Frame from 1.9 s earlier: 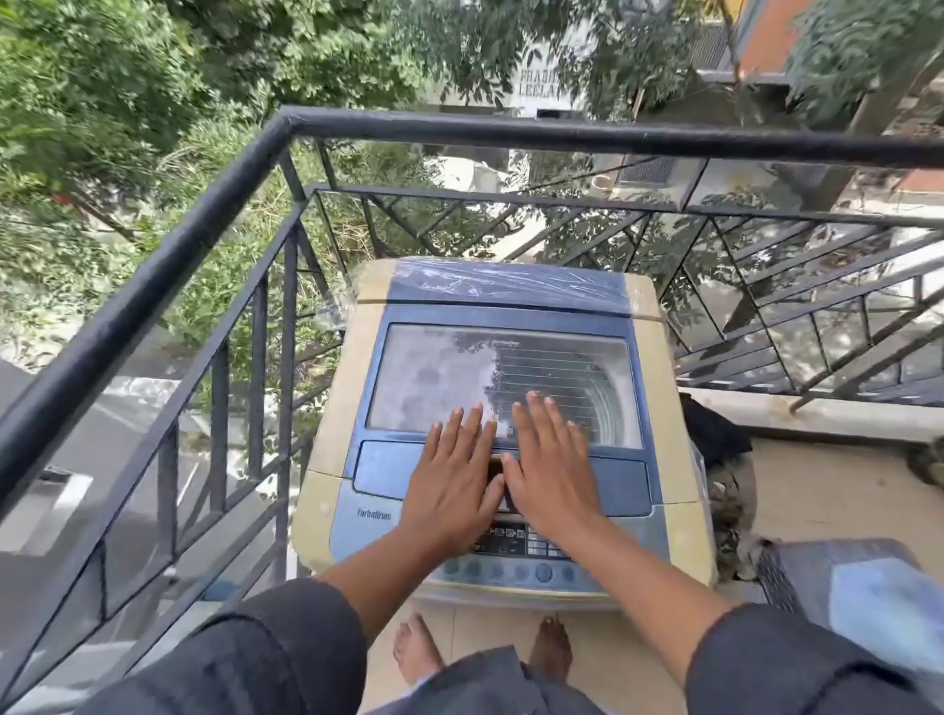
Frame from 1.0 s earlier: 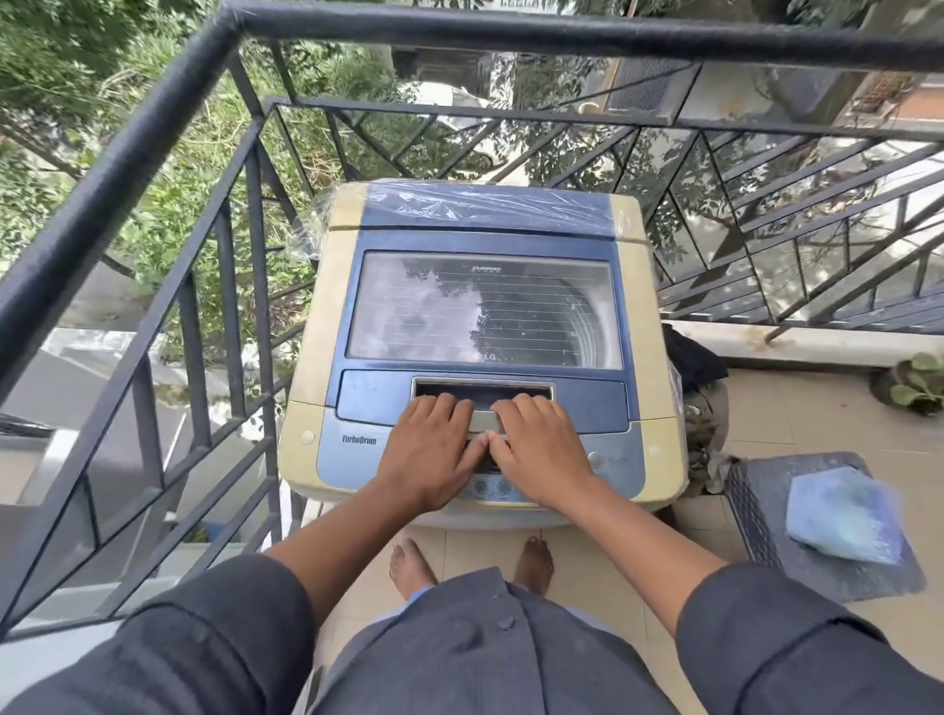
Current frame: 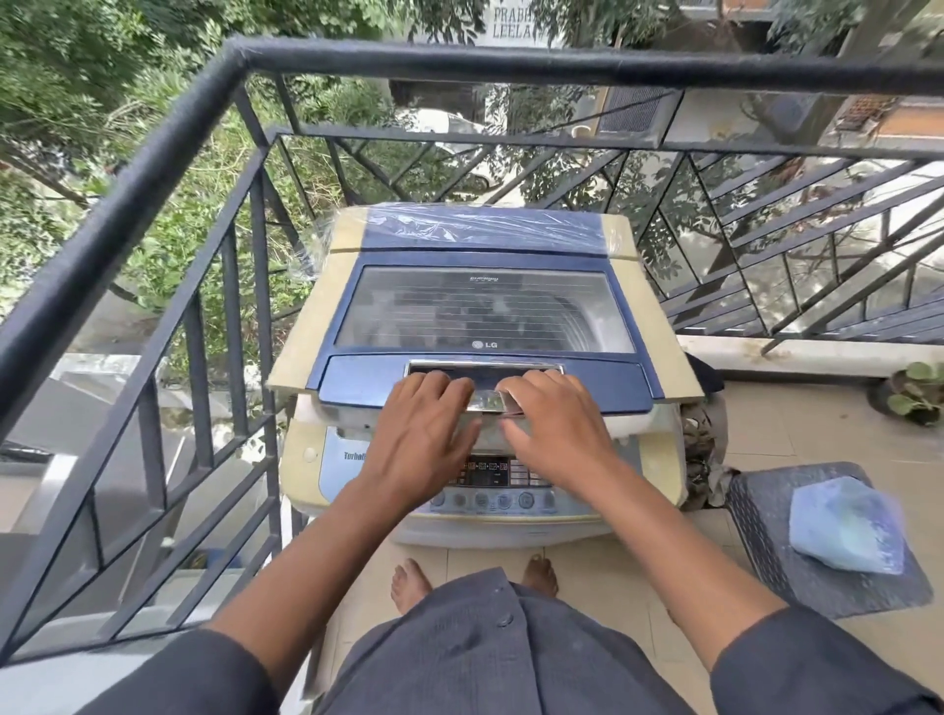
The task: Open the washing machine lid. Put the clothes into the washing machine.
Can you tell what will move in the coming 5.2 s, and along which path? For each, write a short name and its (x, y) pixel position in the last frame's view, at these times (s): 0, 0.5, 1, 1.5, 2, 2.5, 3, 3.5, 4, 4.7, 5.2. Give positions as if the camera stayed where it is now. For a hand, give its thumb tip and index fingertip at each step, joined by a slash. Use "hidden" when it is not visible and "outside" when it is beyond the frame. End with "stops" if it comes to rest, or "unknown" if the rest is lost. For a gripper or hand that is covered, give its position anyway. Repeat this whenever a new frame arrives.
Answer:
washing machine lid with window: (485, 324) (486, 289) (499, 232) (497, 208) (496, 189) (494, 175) (495, 169) (496, 176) (480, 183) stops
left hand: (476, 421)/(463, 404) (471, 336)/(474, 311) (478, 205)/(489, 182) (476, 148)/(474, 104) (487, 156)/(469, 54) (489, 135)/(472, 30) (495, 123)/(471, 18) (497, 126)/(472, 23) (496, 128)/(471, 25) (521, 226)/(508, 149) (566, 328)/(573, 268)
right hand: (504, 421)/(502, 397) (514, 355)/(505, 320) (519, 212)/(527, 183) (537, 122)/(543, 114) (536, 102)/(541, 45) (532, 79)/(539, 28) (518, 76)/(531, 37) (516, 108)/(539, 35) (517, 112)/(545, 21) (545, 221)/(577, 162) (600, 326)/(641, 290)

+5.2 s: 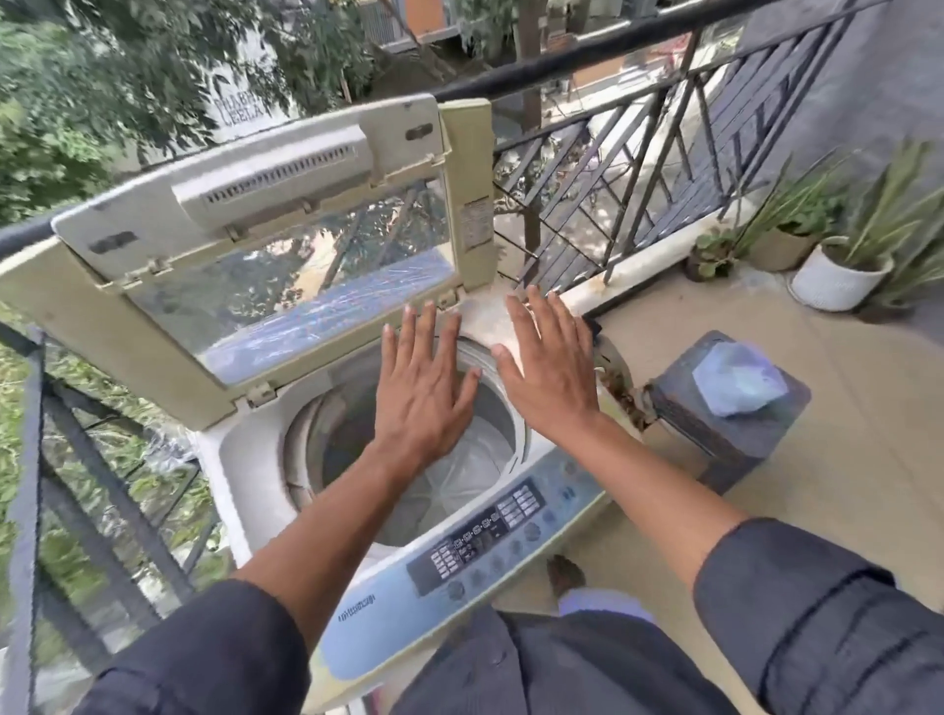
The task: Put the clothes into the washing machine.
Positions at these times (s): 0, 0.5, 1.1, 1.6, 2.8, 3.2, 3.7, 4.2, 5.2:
brown patterned garment: (617, 386) (617, 386) (617, 386) (600, 389) (596, 303) (544, 322) (476, 353) (415, 449) (402, 486)
left hand: (477, 365)/(451, 310) (563, 337)/(544, 303) (599, 346)/(585, 328) (599, 370)/(584, 362) (614, 287)/(600, 266) (541, 290)/(521, 285) (495, 365)/(435, 304) (358, 488)/(332, 455) (351, 510)/(339, 498)
right hand: (503, 346)/(517, 298) (577, 335)/(587, 310) (612, 370)/(611, 351) (598, 393)/(589, 371) (644, 270)/(632, 283) (613, 238)/(578, 263) (453, 336)/(444, 322) (394, 422)/(418, 415) (398, 446)/(393, 450)

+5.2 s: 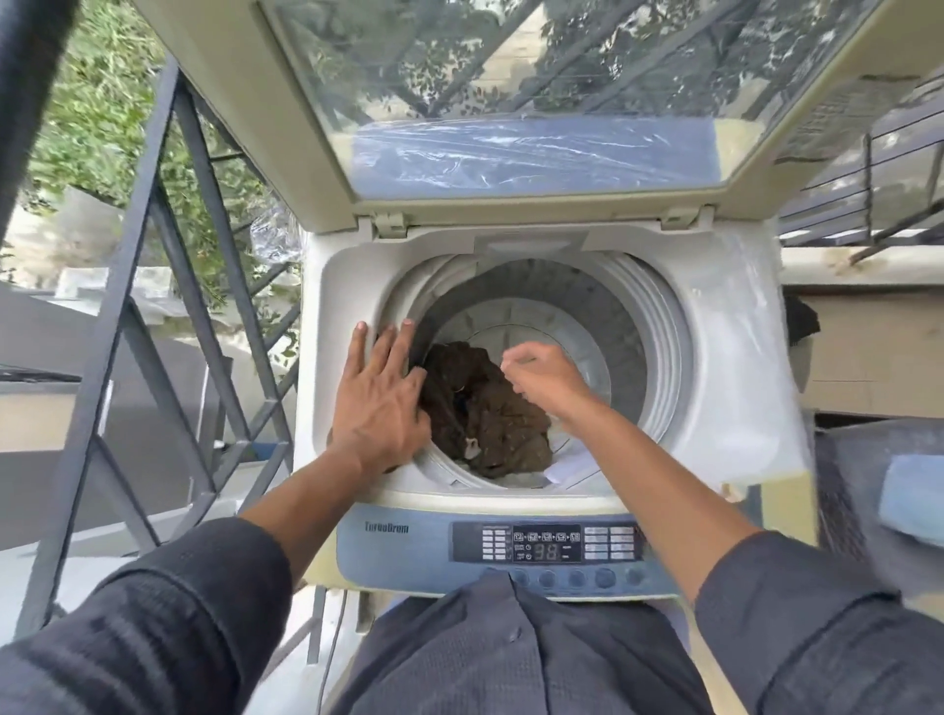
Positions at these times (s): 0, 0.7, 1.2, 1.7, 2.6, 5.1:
dark grey garment: (799, 317) (799, 317) (799, 317) (781, 301) (869, 324) (519, 315)
left hand: (426, 408)/(420, 380) (806, 344)/(819, 308) (854, 340)/(838, 331) (799, 352)/(770, 339) (778, 298)/(802, 305) (538, 401)/(522, 399)
right hand: (507, 365)/(499, 364) (868, 317)/(855, 309) (794, 361)/(788, 346) (750, 348)/(752, 334) outside (603, 327)/(546, 344)

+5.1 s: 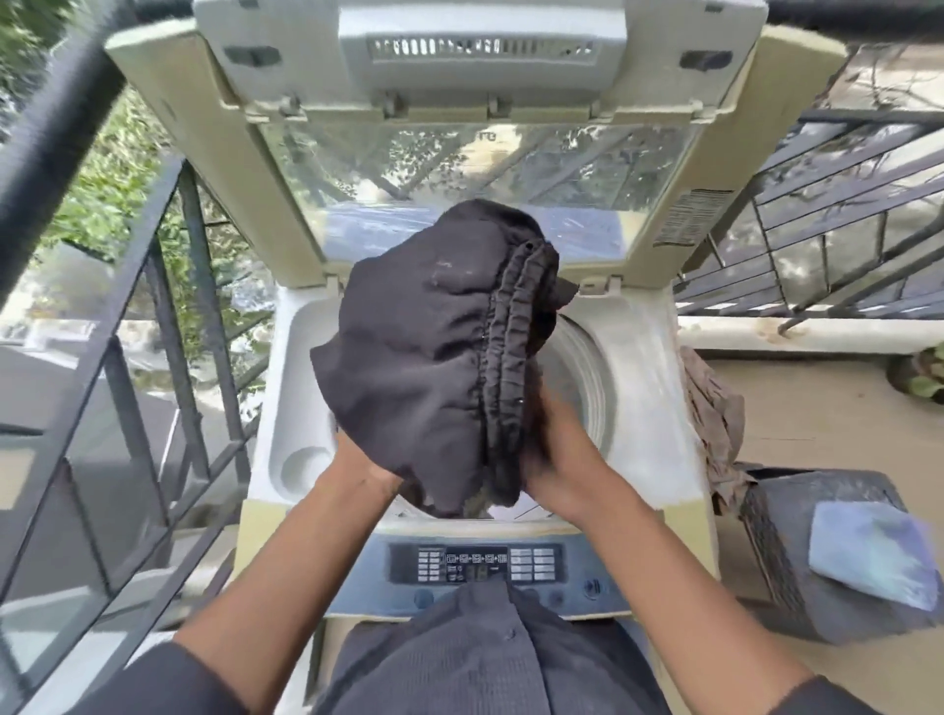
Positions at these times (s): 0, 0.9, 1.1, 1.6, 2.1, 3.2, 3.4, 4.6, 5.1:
dark grey garment: (447, 354) (508, 438) (489, 405) (472, 384) stops
large beige cloth: (714, 420) (714, 420) (714, 420) (714, 420) (714, 420) (714, 420) (714, 420) (766, 372) (736, 366)
left hand: (456, 422)/(436, 415) (403, 418)/(402, 361) (410, 432)/(410, 384) (415, 433)/(413, 396) (458, 421)/(465, 385) (758, 410)/(757, 400) (738, 419)/(729, 408) unknown
right hand: (517, 366)/(476, 381) (520, 445)/(530, 440) (506, 403)/(508, 412) (491, 377)/(490, 371) (530, 393)/(520, 385) (748, 449)/(744, 440) (740, 454)/(730, 437) (765, 344)/(759, 348) (892, 362)/(910, 336)

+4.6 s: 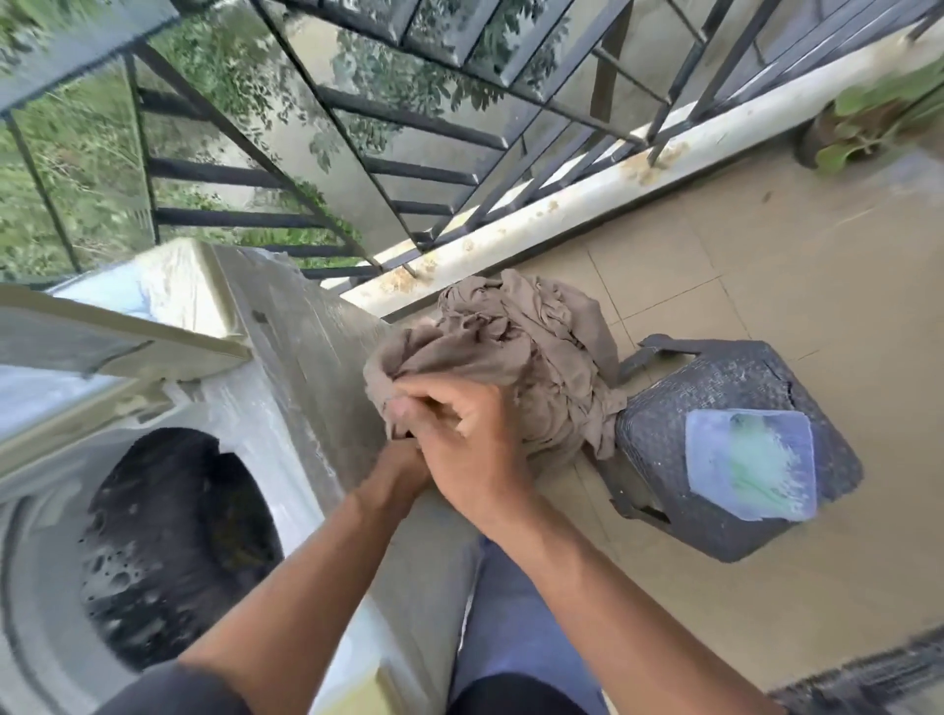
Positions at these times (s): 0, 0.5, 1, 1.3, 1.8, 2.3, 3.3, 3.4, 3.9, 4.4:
large beige cloth: (501, 361) (440, 407) (301, 444) (381, 470) (342, 493) (281, 428) (332, 506) (325, 495) (317, 450) (375, 479)
right hand: (403, 396)/(391, 411) (568, 371)/(578, 320) (488, 424)/(474, 407) (498, 366)/(455, 363) (348, 483)/(265, 378) (457, 446)/(454, 396) (371, 498)/(325, 388) (426, 458)/(376, 374) (469, 435)/(469, 405) (434, 362)/(481, 400)

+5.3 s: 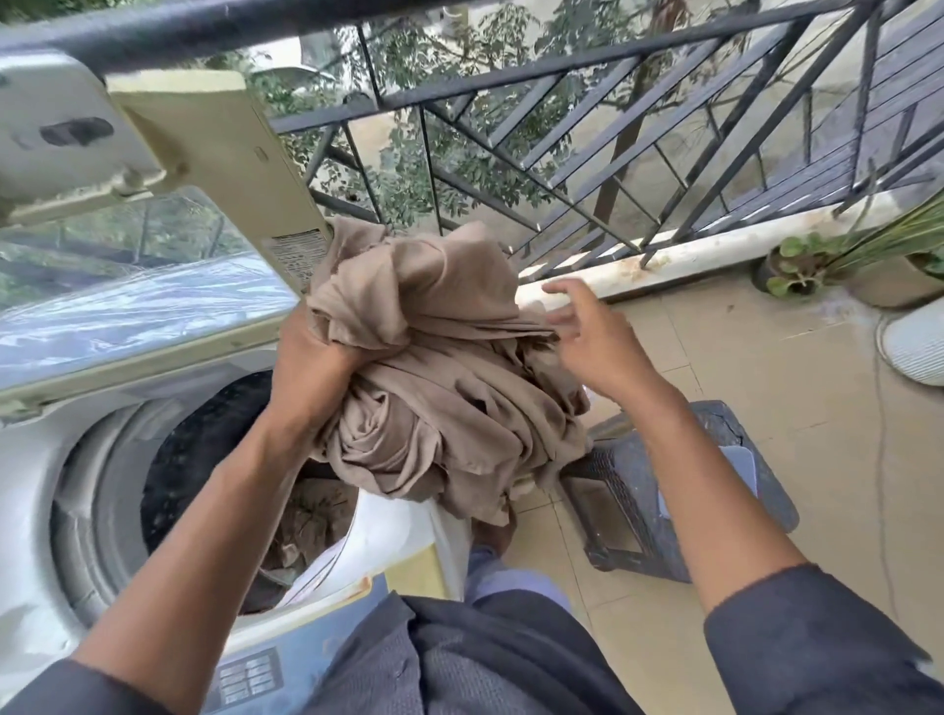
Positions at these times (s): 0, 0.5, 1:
large beige cloth: (443, 376) (426, 349) (477, 344)
left hand: (407, 345)/(381, 292) (391, 302)/(367, 285) (443, 337)/(390, 277)
right hand: (555, 342)/(540, 290) (558, 410)/(541, 396) (560, 280)/(530, 267)

